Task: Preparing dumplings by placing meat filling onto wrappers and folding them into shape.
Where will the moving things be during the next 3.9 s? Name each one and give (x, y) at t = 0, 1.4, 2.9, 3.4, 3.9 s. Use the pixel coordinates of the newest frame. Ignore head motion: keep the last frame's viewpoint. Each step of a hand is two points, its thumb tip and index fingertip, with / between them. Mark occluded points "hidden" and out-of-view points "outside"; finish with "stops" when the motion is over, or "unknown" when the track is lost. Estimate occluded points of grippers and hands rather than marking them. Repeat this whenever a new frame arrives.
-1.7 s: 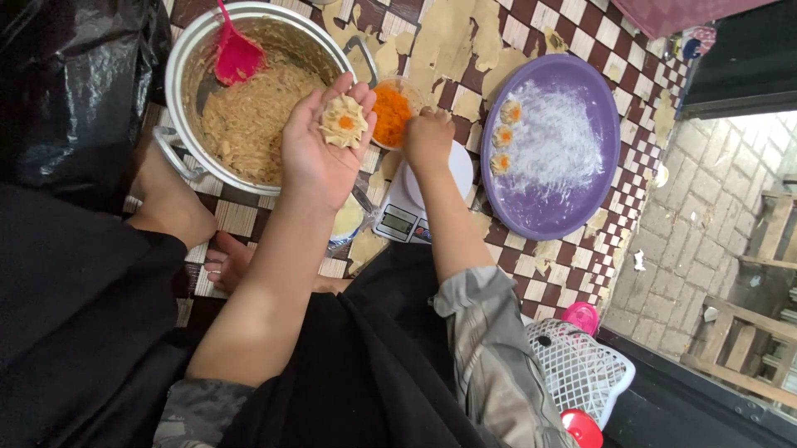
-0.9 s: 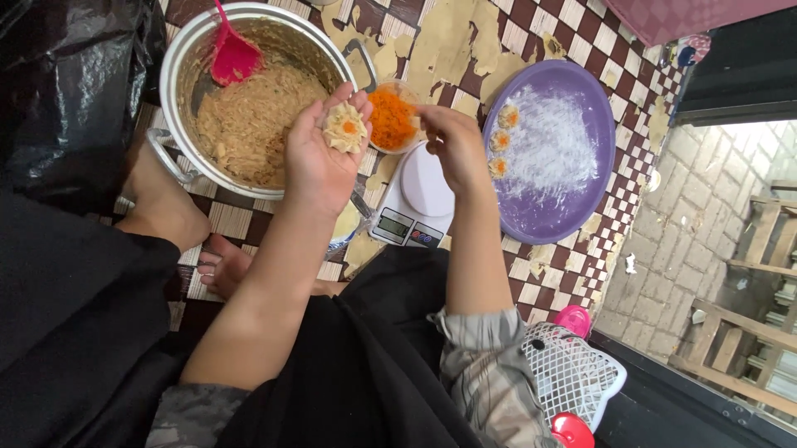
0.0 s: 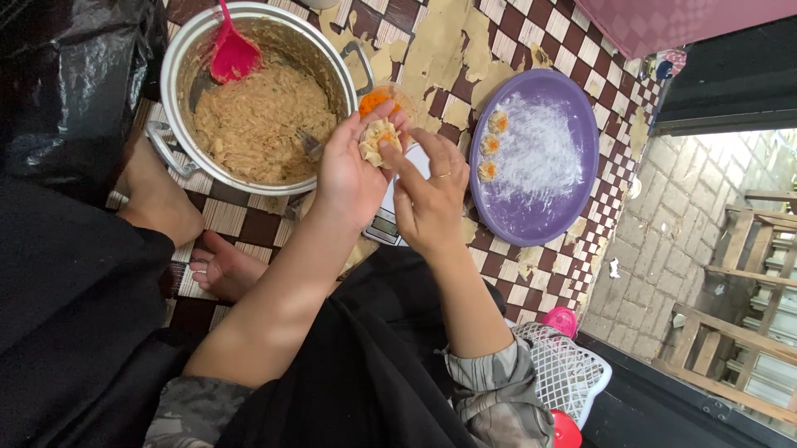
folded dumpling with carrot topping: (379, 142) (448, 186) (505, 198) (500, 192) (500, 192)
metal fork: (314, 148) (314, 148) (314, 148) (322, 155) (331, 161)
left hand: (350, 114)/(384, 104) (421, 150)/(450, 157) (477, 125)/(464, 128) (424, 75)/(432, 72) (313, 36)/(316, 23)
right hand: (403, 179)/(380, 145) (429, 202)/(456, 164) (535, 184)/(511, 191) (540, 188)/(541, 189) (366, 202)/(361, 185)

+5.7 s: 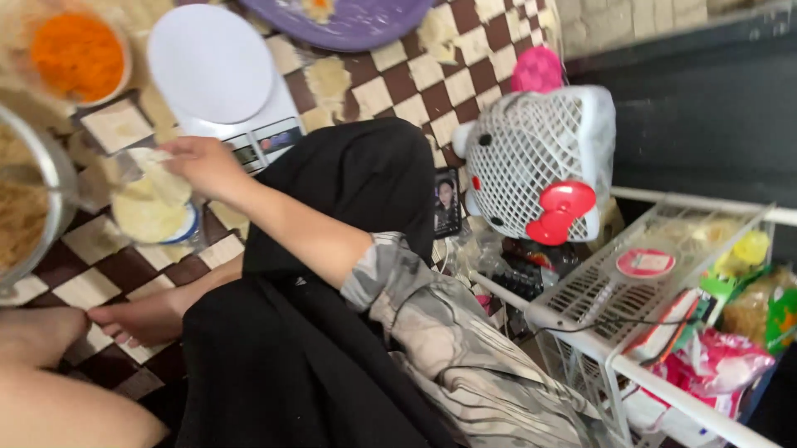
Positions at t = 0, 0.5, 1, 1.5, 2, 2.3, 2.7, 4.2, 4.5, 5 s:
round dumpling wrapper: (159, 175) (150, 164) (154, 132) outside outside outside outside outside outside outside
metal fork: (56, 189) (56, 189) (56, 189) (56, 189) outside outside outside outside outside outside
right hand: (165, 166)/(160, 152) (174, 158)/(147, 141) (173, 124)/(147, 103) outside outside outside outside (11, 152)/outside outside outside

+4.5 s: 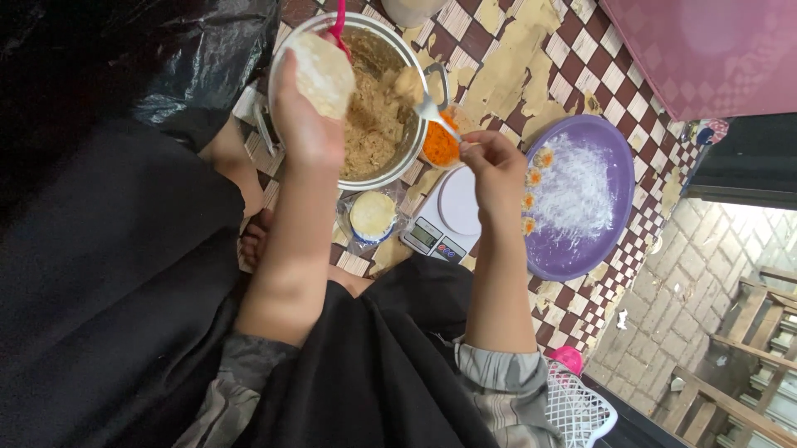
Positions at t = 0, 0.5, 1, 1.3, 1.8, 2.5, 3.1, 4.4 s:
round dumpling wrapper: (320, 77) (384, 101) (386, 101) (396, 105) (398, 110) (397, 111) (401, 108) (379, 90)
metal fork: (446, 127) (439, 124) (448, 127) (453, 129) (469, 127) (495, 126) (504, 126) (497, 120)
scoop of meat filling: (406, 85) (390, 88) (397, 87) (400, 100) (403, 110) (411, 106) (408, 106) (381, 88)
left hand: (286, 60)/(312, 36) (352, 78)/(384, 66) (355, 81)/(385, 67) (362, 85)/(394, 80) (369, 95)/(392, 90) (367, 90)/(392, 82) (372, 89)/(397, 85) (342, 74)/(367, 64)
right hand: (465, 152)/(464, 140) (455, 149)/(457, 140) (464, 150)/(464, 144) (475, 149)/(469, 145) (507, 141)/(496, 135) (518, 146)/(519, 140) (524, 146)/(537, 124) (507, 144)/(517, 128)

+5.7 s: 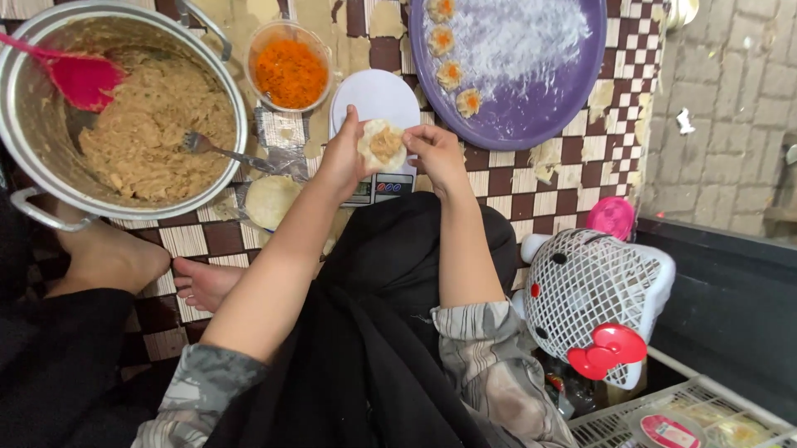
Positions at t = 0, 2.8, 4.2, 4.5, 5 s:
round dumpling wrapper: (382, 146) (340, 145) (369, 135) stops
metal fork: (233, 154) (400, 143) (417, 159) (423, 158) (424, 158)
scoop of meat filling: (385, 144) (343, 140) (369, 137) stops
left hand: (348, 103)/(377, 118) outside (345, 134)/(345, 135) stops
right hand: (404, 136)/(404, 135) (416, 182)/(409, 164) (429, 178)/(427, 167) (445, 177)/(439, 167) (446, 175)/(440, 164)

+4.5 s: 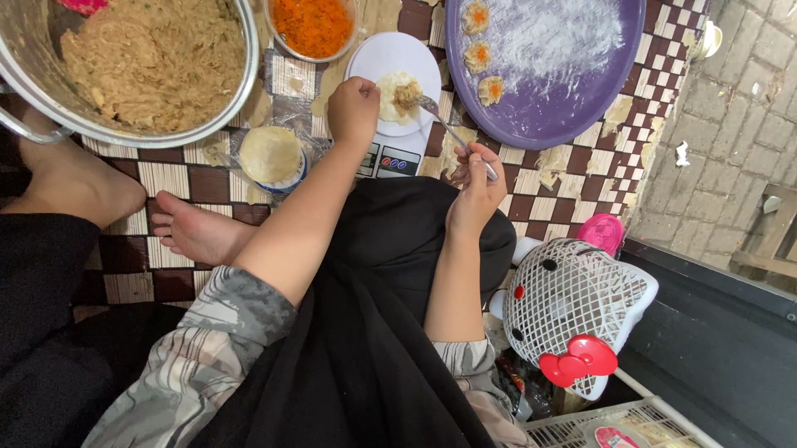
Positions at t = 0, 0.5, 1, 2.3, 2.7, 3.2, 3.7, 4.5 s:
metal fork: (453, 134) (452, 135) (433, 135) (419, 127) (428, 121) (420, 125) (419, 127) (401, 124)
right hand: (478, 158)/(473, 145) (478, 156)/(473, 143) (452, 153)/(449, 141) (413, 147)/(412, 137) (425, 125)/(427, 117) (417, 127)/(415, 123) (417, 125)/(416, 119) (395, 122)/(394, 115)

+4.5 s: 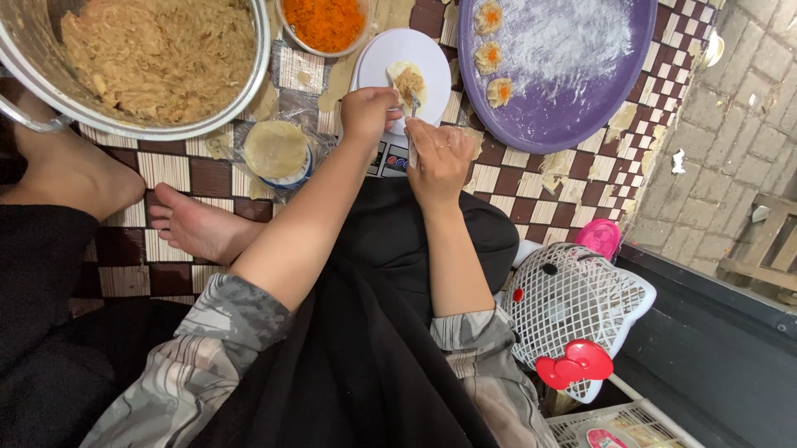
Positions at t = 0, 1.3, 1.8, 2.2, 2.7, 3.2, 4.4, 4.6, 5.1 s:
metal fork: (412, 126) (465, 121) (522, 120) (523, 120) (426, 88) (131, 16) (454, 101) (444, 104) (456, 102)
left hand: (393, 97)/(392, 93) (394, 98)/(392, 97) (346, 86)/(349, 83) (316, 77)/(321, 70) (322, 95)/(326, 94) (335, 107)/(339, 105) stops
right hand: (406, 124)/(406, 117) (467, 124)/(468, 118) (539, 127)/(538, 117) (540, 127)/(538, 116) (435, 85)/(459, 84) (140, 16)/outside (462, 106)/(467, 109) (447, 105)/(449, 109) (469, 100)/(474, 100)

